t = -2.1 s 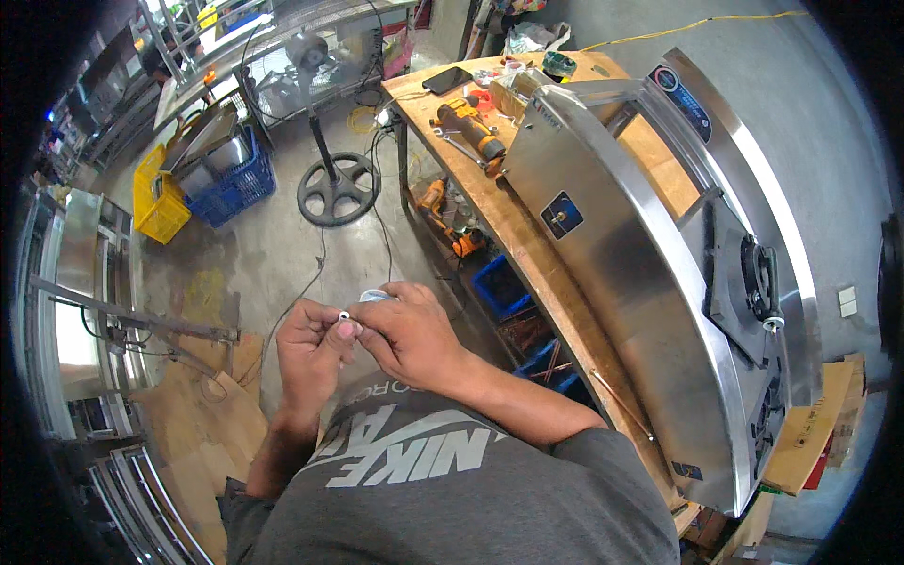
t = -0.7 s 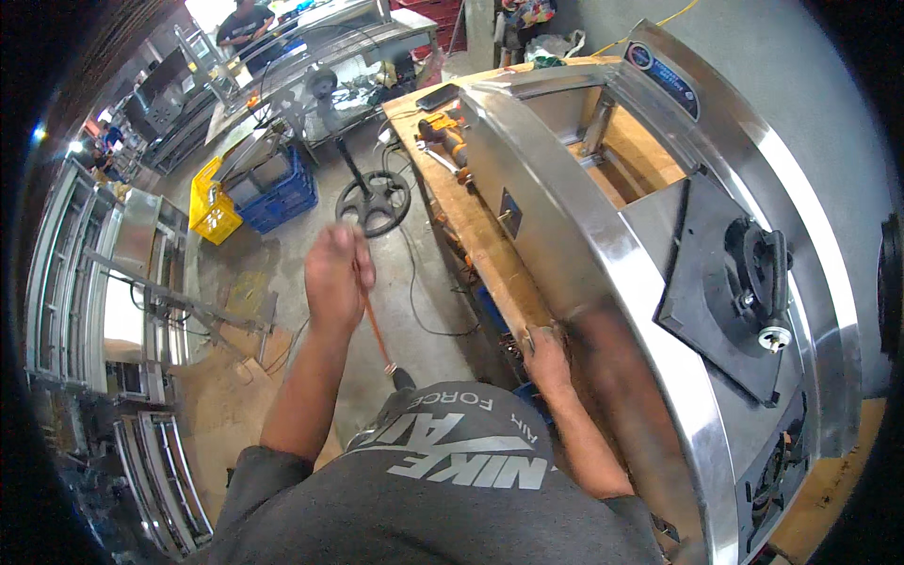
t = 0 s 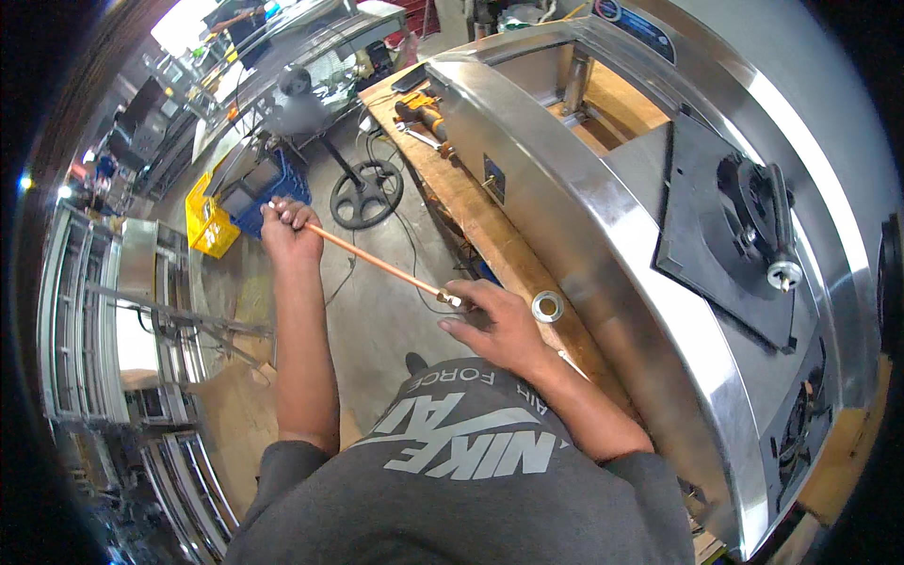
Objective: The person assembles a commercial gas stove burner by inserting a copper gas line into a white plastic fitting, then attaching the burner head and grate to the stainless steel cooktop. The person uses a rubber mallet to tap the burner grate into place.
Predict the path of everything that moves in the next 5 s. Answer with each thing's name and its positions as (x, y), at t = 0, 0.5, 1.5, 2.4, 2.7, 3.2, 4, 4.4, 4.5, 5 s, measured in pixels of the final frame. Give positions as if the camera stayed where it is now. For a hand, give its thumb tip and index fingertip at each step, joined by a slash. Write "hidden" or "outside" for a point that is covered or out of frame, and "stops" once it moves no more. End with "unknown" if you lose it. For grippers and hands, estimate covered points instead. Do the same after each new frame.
copper gas tube with end fittings: (364, 256) (393, 246) (445, 293) (456, 340) (450, 378) (599, 432) (749, 432) (746, 443) (744, 455) (749, 444)
left hand: (261, 203)/(272, 201) (318, 205)/(347, 205) (432, 295)/(437, 279) (443, 353)/(437, 334) (426, 384)/(416, 367) (461, 420)/(450, 382) (754, 291)/(792, 286) (754, 299)/(796, 297) stops
right hand: (449, 324)/(454, 292) (456, 299)/(461, 284) (444, 302)/(441, 283) (456, 349)/(458, 351) (451, 380)/(446, 395) (516, 428)/(515, 417) (767, 329)/(772, 330) (767, 336)/(771, 340) (769, 338)/(772, 340) (769, 323)/(774, 333)

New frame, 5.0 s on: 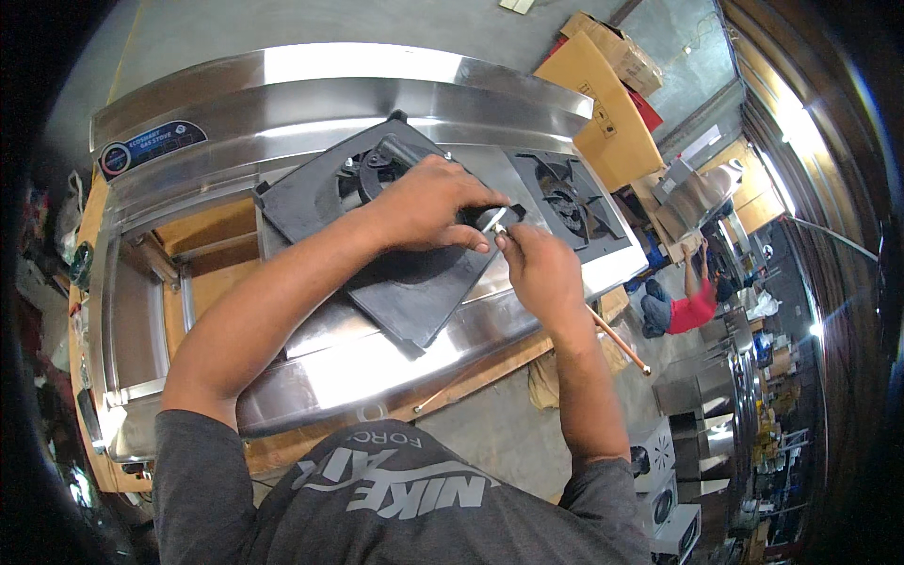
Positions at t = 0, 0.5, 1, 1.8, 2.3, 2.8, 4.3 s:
copper gas tube with end fittings: (589, 311) (613, 335) (599, 318) (587, 306) (611, 333) (596, 321) (573, 297)
right hand: (502, 242)/(512, 240) (498, 238)/(511, 232) (499, 238)/(513, 229) (495, 235)/(505, 234) (490, 236)/(498, 239) (494, 239)/(502, 238) (499, 312)/(505, 296)

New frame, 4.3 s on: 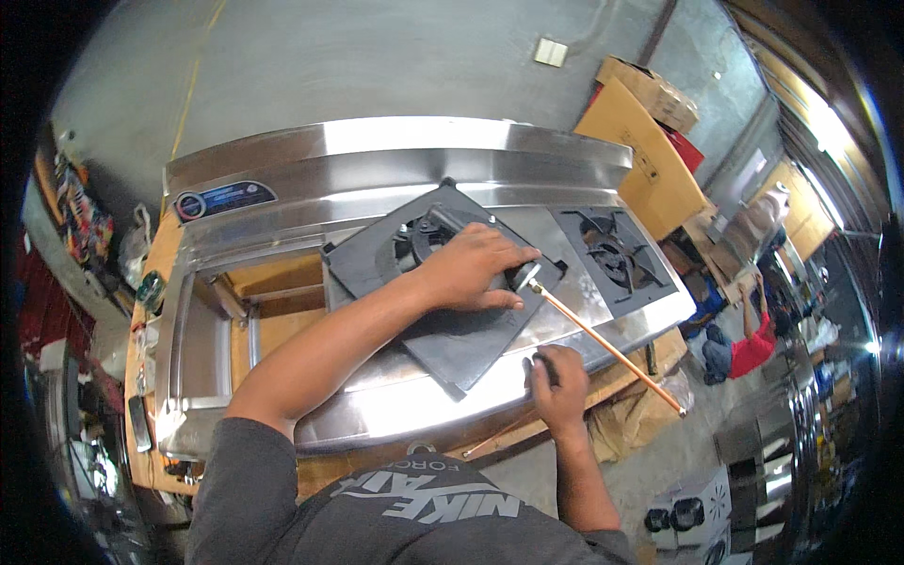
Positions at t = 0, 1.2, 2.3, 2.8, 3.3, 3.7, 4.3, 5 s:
copper gas tube with end fittings: (610, 347) (598, 345) (607, 342) (609, 344) (603, 353) (533, 296) (644, 370) (652, 342)
black square burner and grate assembly: (441, 280) (434, 289) (442, 285) (445, 288) (466, 286) (457, 285) (444, 293) (458, 293)
left hand: (517, 312)/(536, 255) (318, 268)/(304, 258) (323, 267)/(314, 252) (323, 267)/(311, 253) (525, 306)/(533, 274) (525, 301)/(536, 278) (539, 298)/(542, 278) (520, 313)/(538, 293)
right hand: (541, 364)/(546, 349) (520, 286)/(511, 252) (542, 299)/(560, 297) (548, 307)/(562, 303) (603, 338)/(585, 316) (540, 303)/(541, 302) (543, 289)/(555, 303) (545, 312)/(559, 311)

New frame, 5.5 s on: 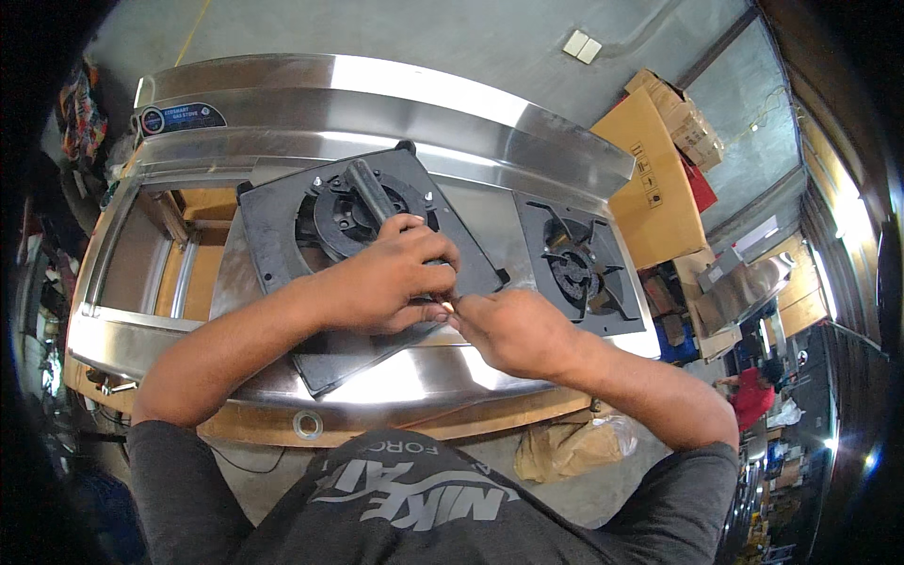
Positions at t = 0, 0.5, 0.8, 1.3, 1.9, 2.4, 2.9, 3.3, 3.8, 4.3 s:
copper gas tube with end fittings: (449, 307) (448, 314) (444, 314) (515, 293) (509, 279) (497, 272) (482, 230) (475, 266) (468, 257) (458, 252)
black square burner and grate assembly: (360, 254) (366, 246) (371, 245) stops
left hand: (438, 318)/(442, 297) (445, 332)/(438, 308) (444, 330)/(433, 307) (450, 339)/(424, 326) (466, 335)/(433, 342) (453, 346)/(420, 346) (446, 352)/(432, 343) (454, 357)/(442, 338) (459, 353)/(439, 343) (450, 351)/(429, 344)
right hand: (456, 324)/(468, 316) (457, 334)/(468, 328) (465, 336)/(472, 314) (479, 332)/(470, 318) (489, 324)/(490, 306) (484, 326)/(486, 305) (473, 325)/(469, 310) (480, 310)/(475, 283) (451, 281)/(454, 267) (444, 287)/(443, 270)

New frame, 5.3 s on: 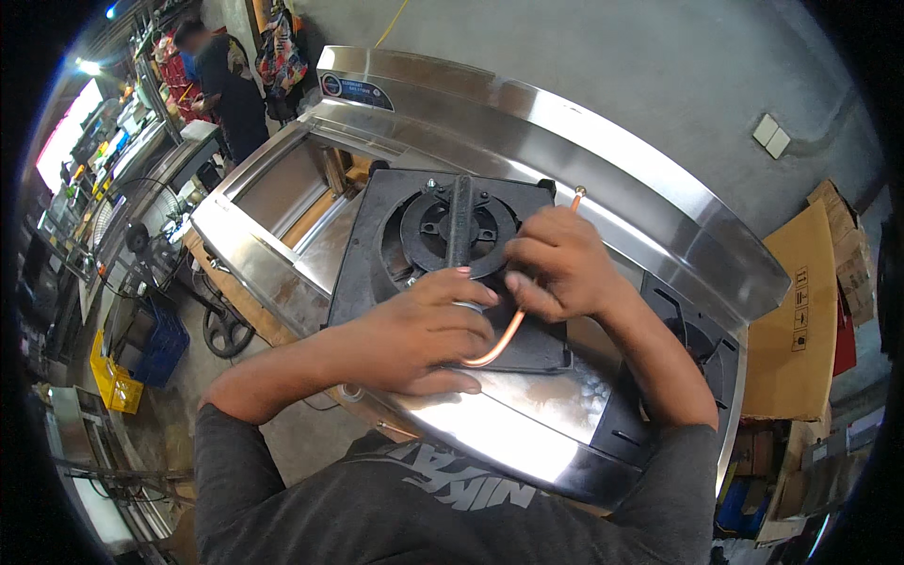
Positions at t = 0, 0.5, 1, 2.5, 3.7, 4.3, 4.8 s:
copper gas tube with end fittings: (521, 312) (554, 281) (428, 113) hidden hidden hidden hidden
black square burner and grate assembly: (452, 266) (462, 260) (452, 198) (286, 129) (273, 177) (304, 186) (302, 186)
left hand: (471, 384)/(472, 348) (478, 319)/(498, 263) (290, 255)/(279, 172) (221, 190)/(237, 162) (242, 202)/(244, 188) (244, 211)/(243, 203) (245, 209)/(242, 202)
right hand: (515, 280)/(527, 261) (568, 274)/(580, 259) (535, 198)/(507, 197) (334, 71)/(343, 13) (312, 80)/(319, 51) (361, 160)/(366, 153) (365, 159)/(371, 151)

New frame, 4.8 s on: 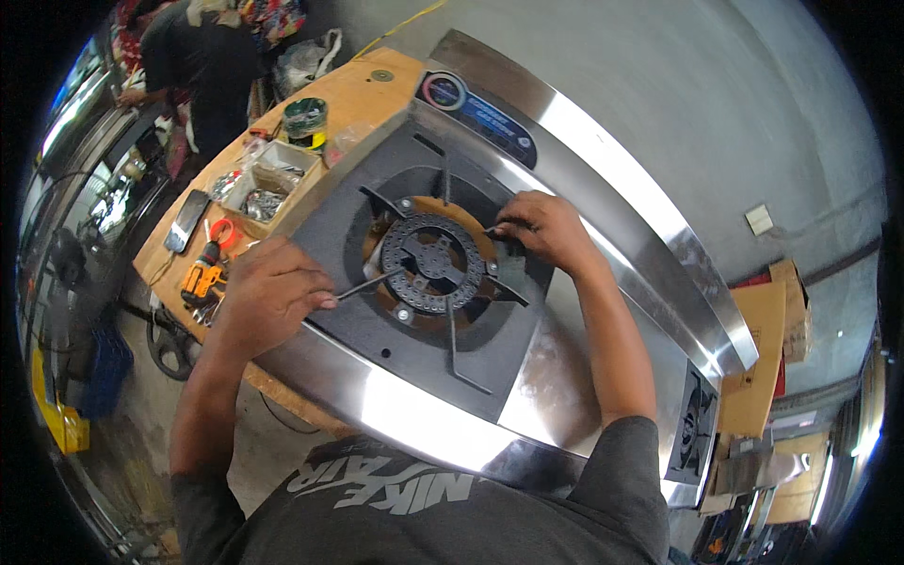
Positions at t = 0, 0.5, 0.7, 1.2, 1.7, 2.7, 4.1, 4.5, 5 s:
black square burner and grate assembly: (428, 268) (421, 265) (421, 268) (432, 273) (439, 263) stops
left hand: (330, 302)/(324, 289) (323, 304)/(317, 286) (323, 312)/(322, 282) (348, 312)/(346, 295) (358, 325)/(366, 306) (359, 306)/(365, 287) (179, 259)/(181, 257) (225, 280)/(221, 278) (277, 224)/(277, 183)
right hand: (500, 232)/(503, 220) (490, 232)/(495, 220) (490, 234)/(498, 221) (504, 236)/(510, 224) (441, 140)/(460, 139) (435, 132)/(455, 135) (518, 489)/(519, 486) (537, 475)/(541, 469) (548, 512)/(549, 512)

